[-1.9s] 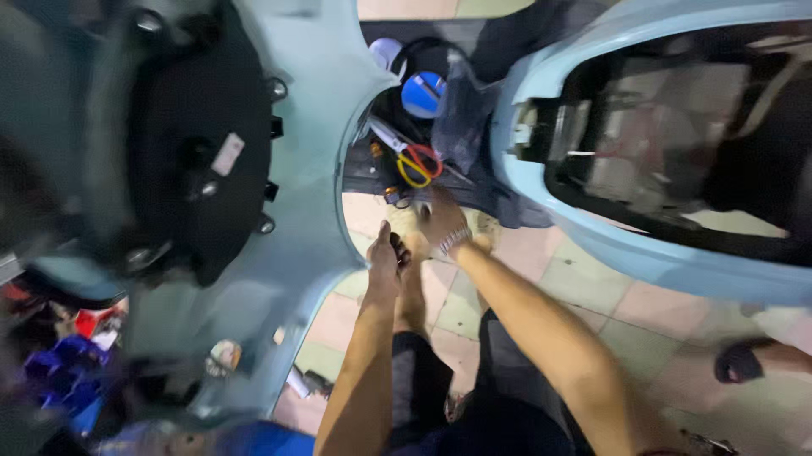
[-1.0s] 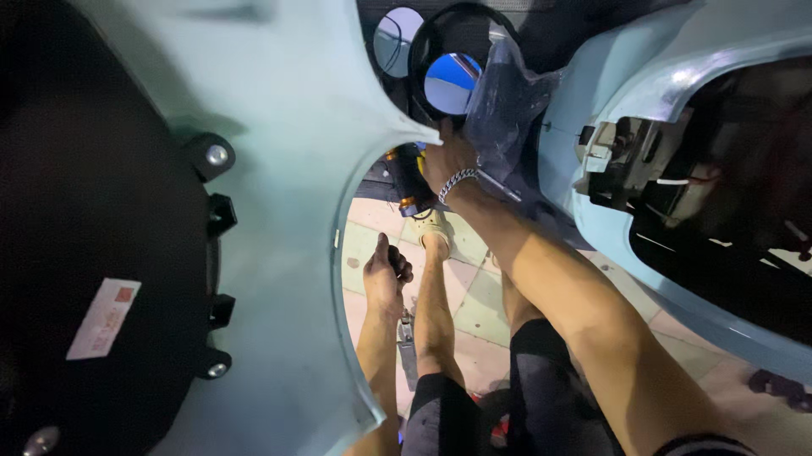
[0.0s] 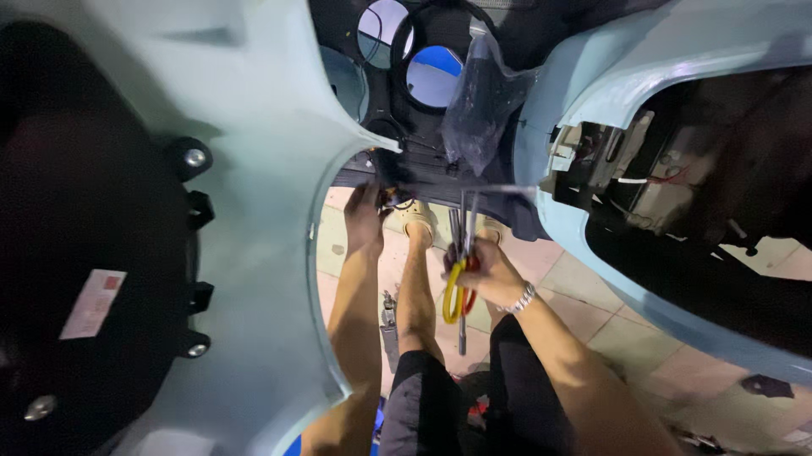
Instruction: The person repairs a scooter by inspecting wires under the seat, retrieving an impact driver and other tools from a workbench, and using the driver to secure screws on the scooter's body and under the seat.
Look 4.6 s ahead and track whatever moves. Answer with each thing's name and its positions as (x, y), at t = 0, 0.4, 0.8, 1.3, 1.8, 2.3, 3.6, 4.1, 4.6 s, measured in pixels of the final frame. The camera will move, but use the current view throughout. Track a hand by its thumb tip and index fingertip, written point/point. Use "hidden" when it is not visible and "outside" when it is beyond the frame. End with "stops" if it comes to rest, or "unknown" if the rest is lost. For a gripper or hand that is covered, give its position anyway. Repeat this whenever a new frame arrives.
yellow-red scissors and T-wrench bunch: (461, 269) (481, 303) (488, 317) (460, 339) (484, 348) (501, 370) (78, 433) outside outside
clear plastic bag with dark parts: (478, 104) (478, 104) (470, 98) (478, 82) (471, 95) stops
left hand: (372, 185)/(377, 183) (407, 142)/(396, 148) (439, 137)/(441, 137) (447, 123)/(454, 111) (401, 179)/(399, 176) (431, 210)/(433, 207) (30, 424)/(55, 408) outside outside
right hand: (447, 274)/(449, 255) (466, 316)/(473, 300) (473, 333)/(478, 314) (452, 354)/(457, 334) (476, 358)/(472, 336) (481, 375)/(489, 360) (74, 440)/(86, 434) outside outside

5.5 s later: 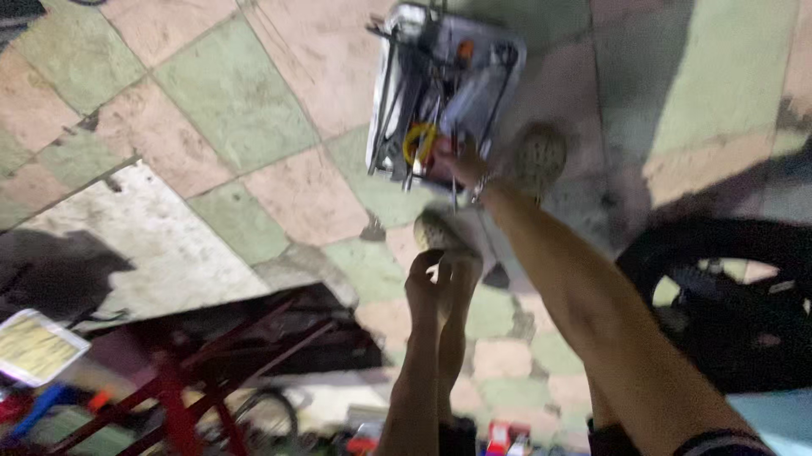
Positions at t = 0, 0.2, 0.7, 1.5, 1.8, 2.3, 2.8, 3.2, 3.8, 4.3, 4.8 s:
left hand: (447, 263)/(441, 253) (478, 279)/(472, 271) unknown
right hand: (427, 151)/(439, 151) (448, 143)/(456, 141) unknown

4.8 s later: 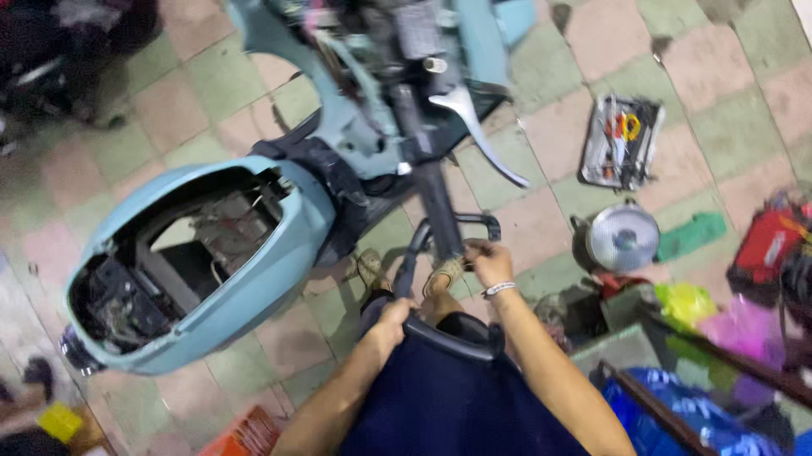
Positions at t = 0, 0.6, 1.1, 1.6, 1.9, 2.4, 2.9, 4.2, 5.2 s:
black U-shaped grab rail: (406, 281) (371, 300) (378, 279) (575, 187) (701, 61) outside outside hidden hidden
left hand: (417, 300)/(418, 301) (402, 335)/(404, 338) (401, 304)/(403, 306) (532, 228)/(527, 231) (623, 123)/(610, 132) outside outside outside outside
right hand: (469, 245)/(469, 240) (380, 189)/(383, 188) (405, 256)/(407, 247) (524, 263)/(530, 251) (640, 192)/(634, 176) outside outside outside outside

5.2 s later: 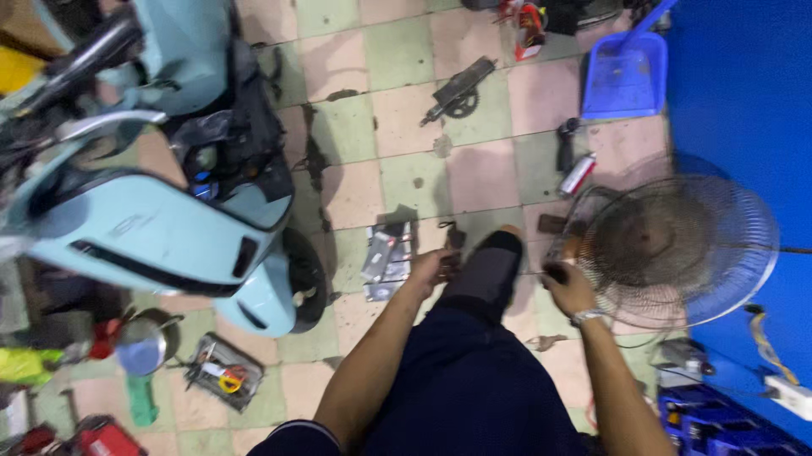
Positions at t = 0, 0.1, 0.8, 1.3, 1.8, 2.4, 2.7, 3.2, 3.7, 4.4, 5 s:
black and red impact driver: (566, 143) (566, 143) (566, 143) (566, 143) (520, 142) (408, 66) (353, 67) (349, 122) (351, 151) (348, 166) (373, 164)
left hand: (447, 252)/(453, 254) (453, 229)/(459, 232) (523, 145)/(528, 151) (531, 152)/(534, 158) (512, 68)/(474, 44) outside outside (191, 21)/(202, 32) (226, 110)/(232, 115) (215, 132)/(224, 138) (230, 134)/(238, 138)
right hand: (540, 276)/(544, 267) (536, 254)/(538, 248) (591, 120)/(598, 133) (582, 129)/(591, 136) outside outside outside (202, 1)/(176, 23) (213, 112)/(224, 117) (202, 128)/(206, 126) (217, 148)/(221, 132)

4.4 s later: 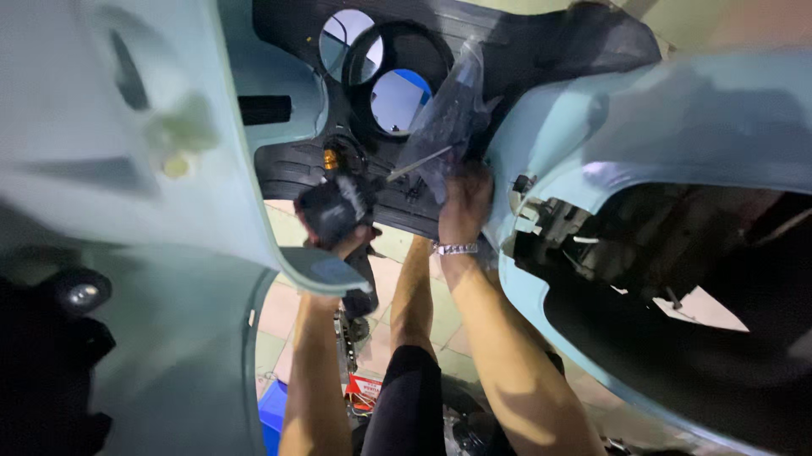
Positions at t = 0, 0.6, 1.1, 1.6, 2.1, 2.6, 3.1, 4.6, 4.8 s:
clear plastic bag with dark parts: (450, 120) (440, 111) (368, 117) (318, 121) stops
black and red impact driver: (337, 218) (311, 257) (288, 267) (316, 237) (345, 175) (359, 164) (356, 160) (358, 143) (360, 137)
left hand: (373, 231)/(366, 223) (345, 259)/(344, 251) (308, 286)/(311, 273) (325, 260)/(325, 250) (367, 202)/(365, 199) (375, 189)/(373, 192) (374, 181)/(372, 182) (372, 184)/(366, 164) (374, 180)/(361, 151)
right hand: (443, 165)/(457, 156) (410, 143)/(455, 145) (346, 170)/(389, 145) (413, 202)/(409, 194) (453, 167)/(444, 160) (462, 162)/(456, 152) (461, 159)/(455, 152) (461, 163)/(462, 158) (464, 160)/(463, 155)

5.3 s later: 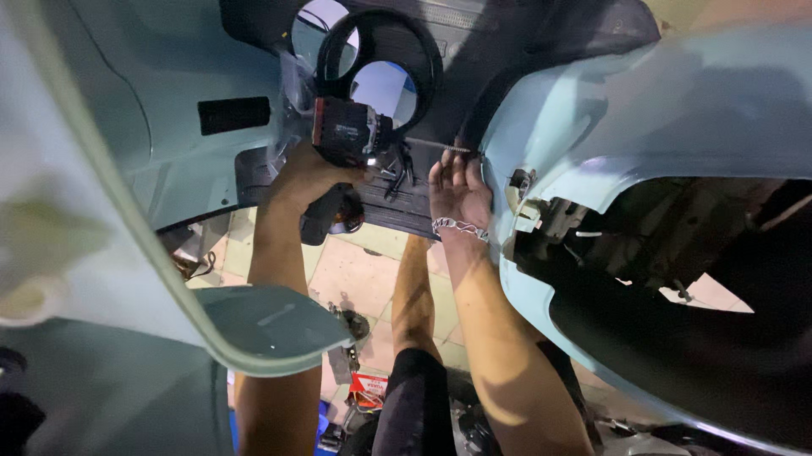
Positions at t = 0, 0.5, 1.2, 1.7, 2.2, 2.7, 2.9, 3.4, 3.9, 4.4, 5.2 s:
black and red impact driver: (346, 134) (343, 164) (351, 170) (350, 168) (304, 209) (367, 285) (439, 347) (560, 440) (644, 422) outside outside
light blue handlebar cover with speedometer: (82, 336) (82, 336) (82, 336) (82, 336) (82, 336) (82, 336) (82, 336) outside hidden hidden hidden
left hand: (364, 184)/(350, 150) (366, 204)/(357, 194) (372, 207)/(353, 188) (368, 206)/(342, 172) (342, 237)/(325, 220) (392, 316)/(380, 301) (429, 437)/(413, 397) outside unknown
right hand: (478, 158)/(469, 152) (471, 161)/(465, 156) (474, 161)/(471, 152) (477, 160)/(471, 153) (470, 160)/(462, 157) (389, 299)/(390, 263) (428, 409)/(430, 340) outside/(525, 447) outside/(572, 435) outside outside

